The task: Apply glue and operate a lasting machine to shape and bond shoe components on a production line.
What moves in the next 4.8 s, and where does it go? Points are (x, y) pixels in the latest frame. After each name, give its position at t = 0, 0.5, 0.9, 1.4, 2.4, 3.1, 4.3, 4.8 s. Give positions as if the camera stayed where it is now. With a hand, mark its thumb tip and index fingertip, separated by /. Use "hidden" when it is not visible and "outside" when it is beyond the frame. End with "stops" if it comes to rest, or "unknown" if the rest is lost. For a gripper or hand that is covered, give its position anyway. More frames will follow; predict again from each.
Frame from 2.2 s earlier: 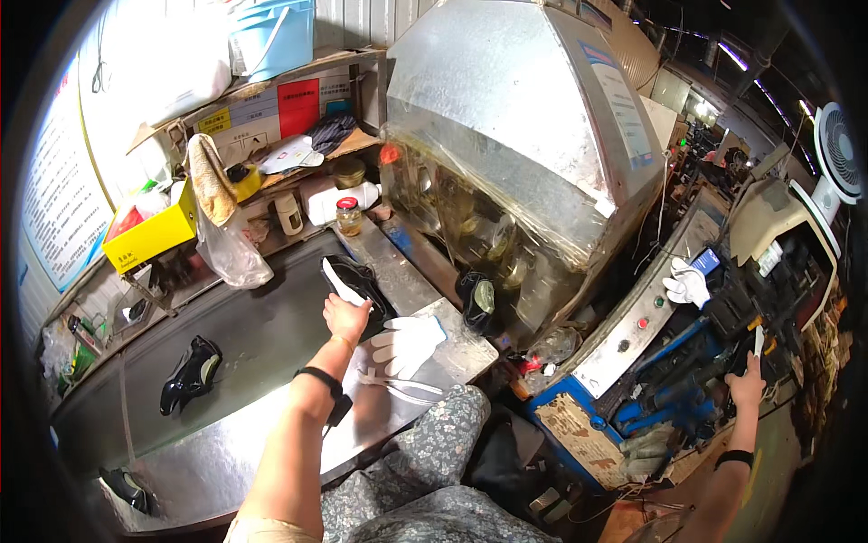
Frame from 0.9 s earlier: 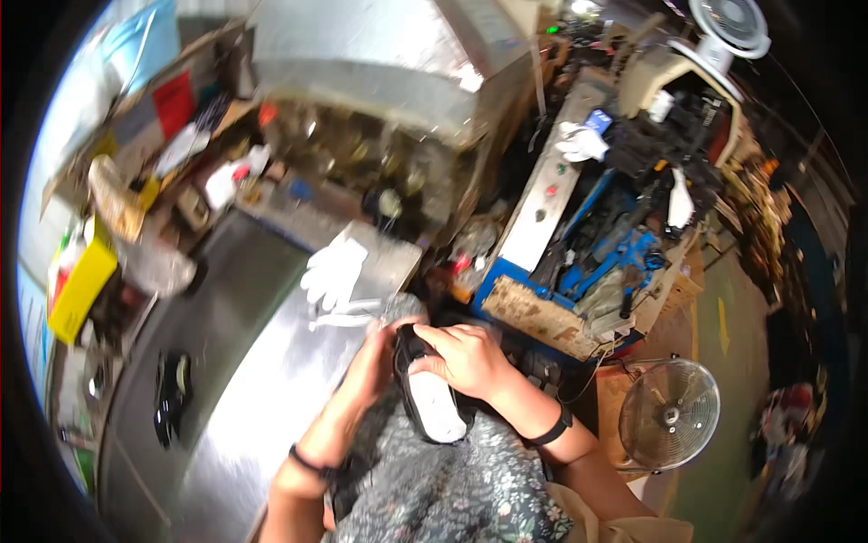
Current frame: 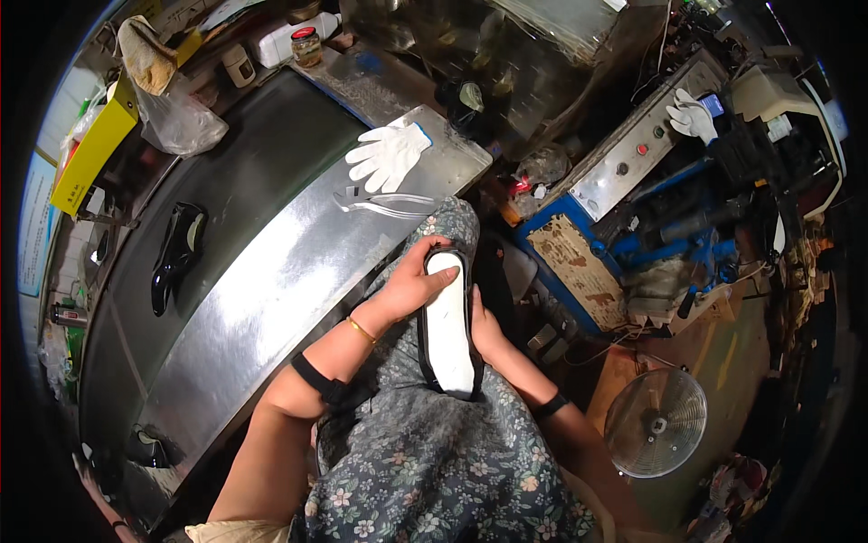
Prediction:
black patent shoe with white insole: (776, 238) (776, 238) (776, 238) (776, 238) (751, 248) (458, 327) (417, 71) (417, 71)
black patent shoe with white insole: (449, 323) (455, 331) (426, 306) (448, 318) (327, 249) (323, 252) (576, 169) (764, 249)
left hand: (455, 273)/(450, 246) (458, 254)/(463, 242) (408, 280)/(393, 287) (441, 229)/(421, 248) (345, 309)/(347, 285) (456, 325)/(442, 296) (428, 283)/(427, 217) (354, 291)/(355, 268)
right hand: (472, 290)/(455, 302) (461, 310)/(474, 281) (427, 306)/(460, 282) (458, 219)/(468, 222) (731, 258)/(758, 249) (487, 336)/(456, 297) (574, 252)/(598, 194) (746, 257)/(765, 235)

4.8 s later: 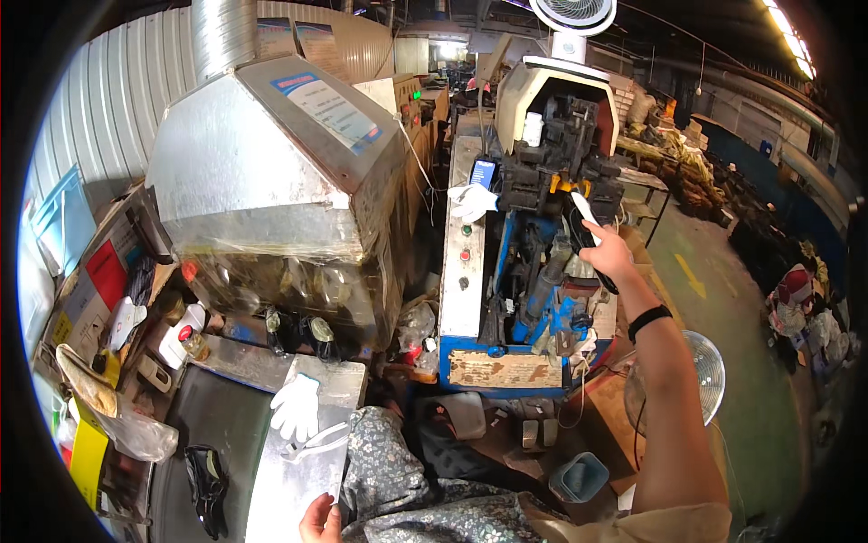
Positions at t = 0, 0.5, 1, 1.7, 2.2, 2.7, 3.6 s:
black patent shoe with white insole: (589, 233) (593, 234) (593, 233) (594, 221) (582, 235) (574, 214) (581, 248)
left hand: (336, 511)/(327, 496) (377, 509)/(368, 497) (410, 505)/(402, 497) (397, 508)/(390, 500) (402, 501)/(393, 494) (404, 501)/(393, 494) (216, 476)/(189, 471)
right hand: (585, 253)/(586, 218) (589, 255)/(589, 222) (590, 254)/(589, 220) (595, 244)/(595, 214) (568, 262)/(577, 228) (564, 240)/(569, 209) (523, 334)/(515, 321)

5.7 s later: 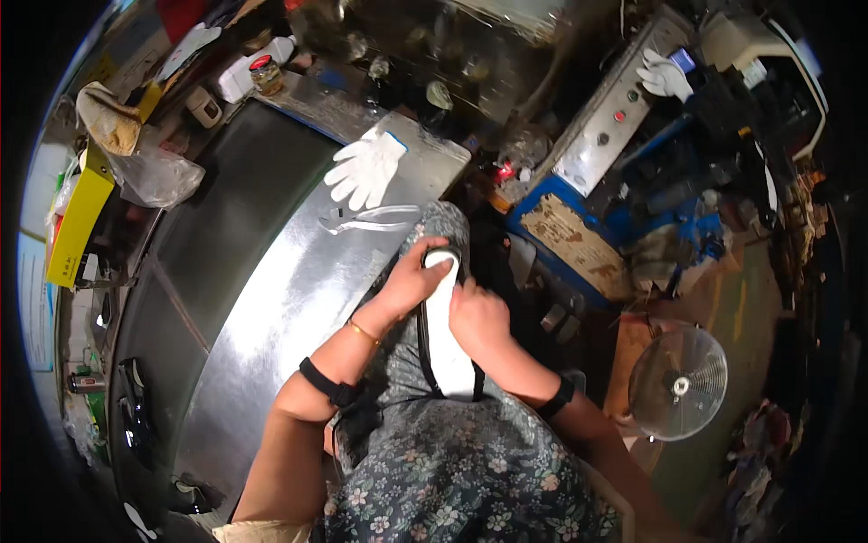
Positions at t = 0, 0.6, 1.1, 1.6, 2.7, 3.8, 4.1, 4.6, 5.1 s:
black patent shoe with white insole: (376, 81) (376, 81) (376, 81) (376, 81) (464, 232) (370, 76) stops
black patent shoe with white insole: (766, 193) (766, 193) (766, 193) (766, 193) hidden (450, 100) (435, 100) stops
black patent shoe with white insole: (446, 326) (421, 313) (446, 319) (436, 319) (320, 248) (325, 271) (311, 283) (665, 170) (784, 212)
left hand: (452, 265)/(450, 248) (402, 278)/(389, 292) (407, 223)/(423, 259) (450, 374)/(417, 309) (399, 192)/(437, 185) (331, 272)/(294, 246) (302, 266)/(278, 249) (440, 324)/(441, 279) (395, 331)/(393, 310)
right hand: (456, 292)/(465, 300) (425, 308)/(442, 288) (476, 223)/(454, 247) (453, 228)/(430, 235) (535, 355)/(615, 259) (439, 103)/(460, 83) (407, 126)/(435, 95) (644, 247)/(649, 200) (746, 193)/(752, 182)

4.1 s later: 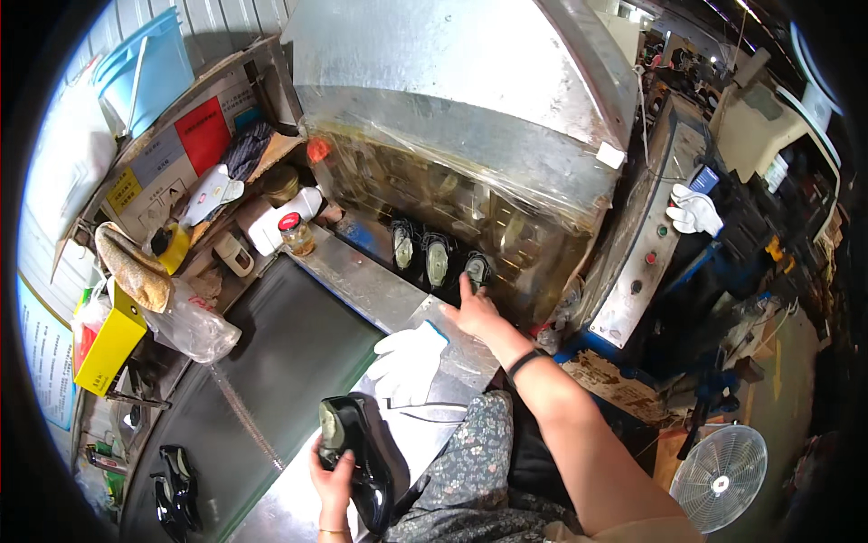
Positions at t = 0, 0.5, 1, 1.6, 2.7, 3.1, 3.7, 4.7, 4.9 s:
black patent shoe with white insole: (357, 459) (695, 413) (806, 361) (804, 353) (802, 313) hidden hidden (790, 342) (790, 342)
black patent shoe with white insole: (180, 485) (180, 485) (180, 485) (180, 485) (180, 485) (180, 485) (195, 464) (488, 533) (490, 521)
left hand: (351, 457)/(325, 437) (486, 521)/(487, 488) (443, 516)/(441, 496) (482, 536)/(478, 522) (289, 495)/(278, 483) (239, 493)/(212, 490) (228, 476)/(227, 478) (491, 467)/(477, 436) (491, 459)/(484, 434)
right hand: (444, 308)/(470, 271) (673, 438)/(682, 386) (775, 318)/(779, 298) (750, 327)/(770, 300) (770, 281)/(782, 262) (706, 364)/(708, 351) (599, 443)/(602, 432) (491, 477)/(493, 452) (512, 491)/(513, 471)

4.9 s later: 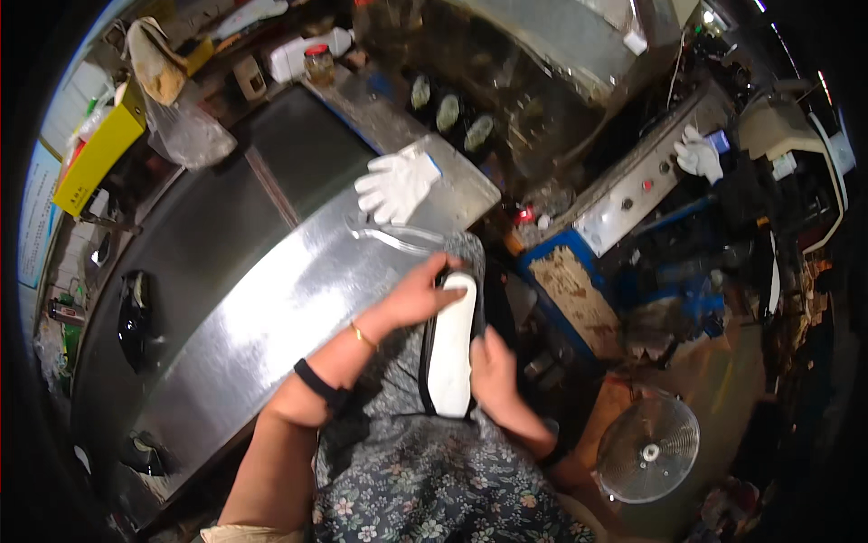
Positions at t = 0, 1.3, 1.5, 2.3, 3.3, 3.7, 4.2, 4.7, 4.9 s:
black patent shoe with white insole: (452, 343) (421, 358) (425, 354) (416, 356) (264, 340) stops
left hand: (461, 292)/(459, 266) (412, 342)/(389, 333) (401, 334)/(399, 342) (421, 383)/(408, 330) (237, 377)/(217, 366) stops
right hand: (472, 339)/(478, 317) (423, 345)/(452, 316) (429, 346)/(456, 316) (430, 243)/(414, 256) (376, 265)/(368, 240) (384, 177)/(385, 173) (352, 281)/(357, 281) stops

